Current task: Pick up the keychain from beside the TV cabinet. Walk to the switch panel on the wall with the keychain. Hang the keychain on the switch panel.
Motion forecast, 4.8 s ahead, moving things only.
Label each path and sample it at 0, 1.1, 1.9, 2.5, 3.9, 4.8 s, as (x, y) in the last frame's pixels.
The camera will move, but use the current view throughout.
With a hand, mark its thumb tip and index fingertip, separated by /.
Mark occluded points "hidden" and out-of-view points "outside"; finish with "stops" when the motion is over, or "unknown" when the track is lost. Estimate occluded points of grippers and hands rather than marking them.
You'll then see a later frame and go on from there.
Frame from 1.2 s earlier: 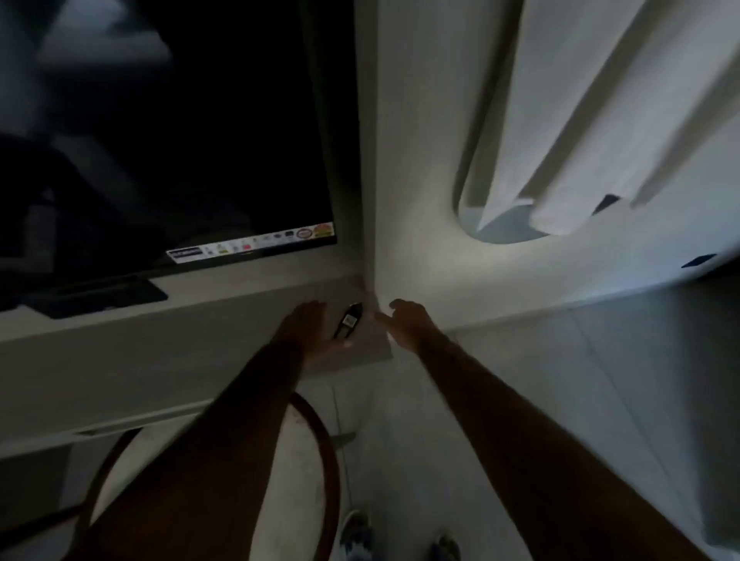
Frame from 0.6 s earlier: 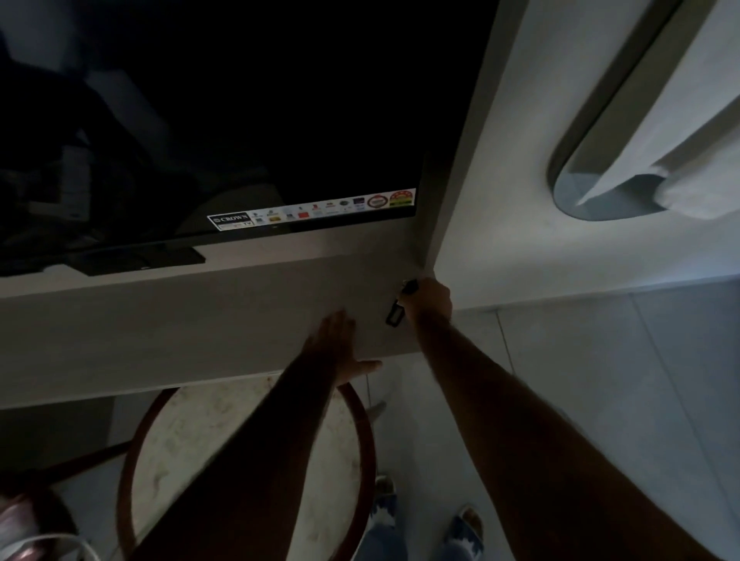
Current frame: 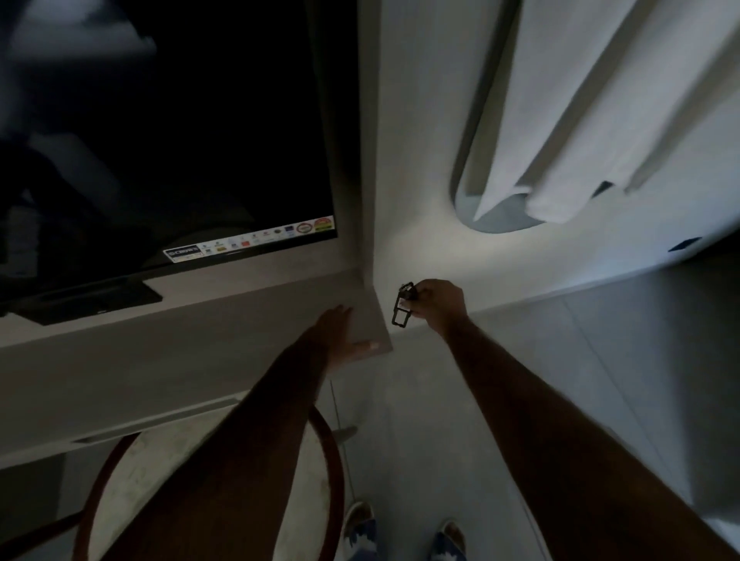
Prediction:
black keychain with keys and tag: (404, 303) outside outside outside outside outside
left hand: (373, 344)/(346, 306) outside outside outside outside outside
right hand: (404, 301)/(409, 301) outside outside outside outside outside

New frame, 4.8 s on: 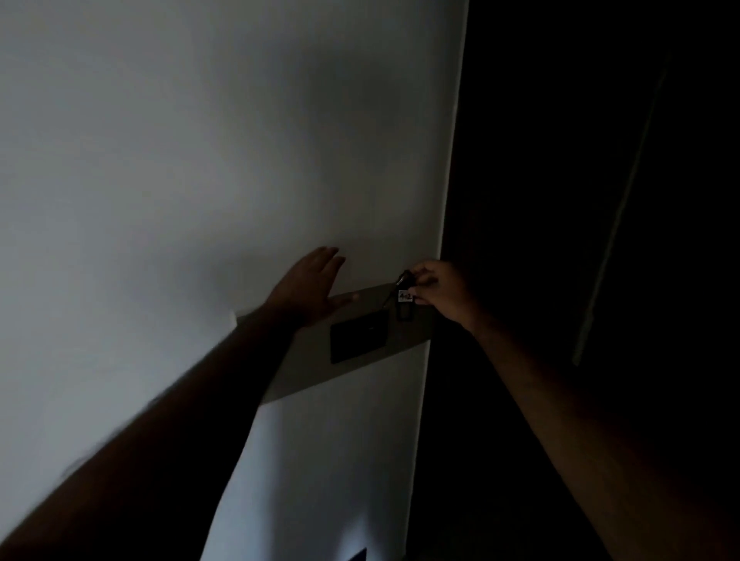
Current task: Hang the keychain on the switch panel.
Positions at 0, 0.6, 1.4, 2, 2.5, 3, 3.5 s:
black keychain with keys and tag: (405, 296) (390, 279) (385, 285) (380, 299) (373, 309) (372, 317) (376, 321)
left hand: (354, 293)/(339, 253) (341, 269)/(319, 237) (342, 257)/(310, 214) (337, 266)/(297, 224) stops
right hand: (413, 292)/(410, 281) (395, 277)/(395, 265) (389, 282)/(384, 268) (383, 296)/(380, 281) (379, 306)/(372, 291) (378, 313)/(368, 298) (379, 319)/(372, 304)

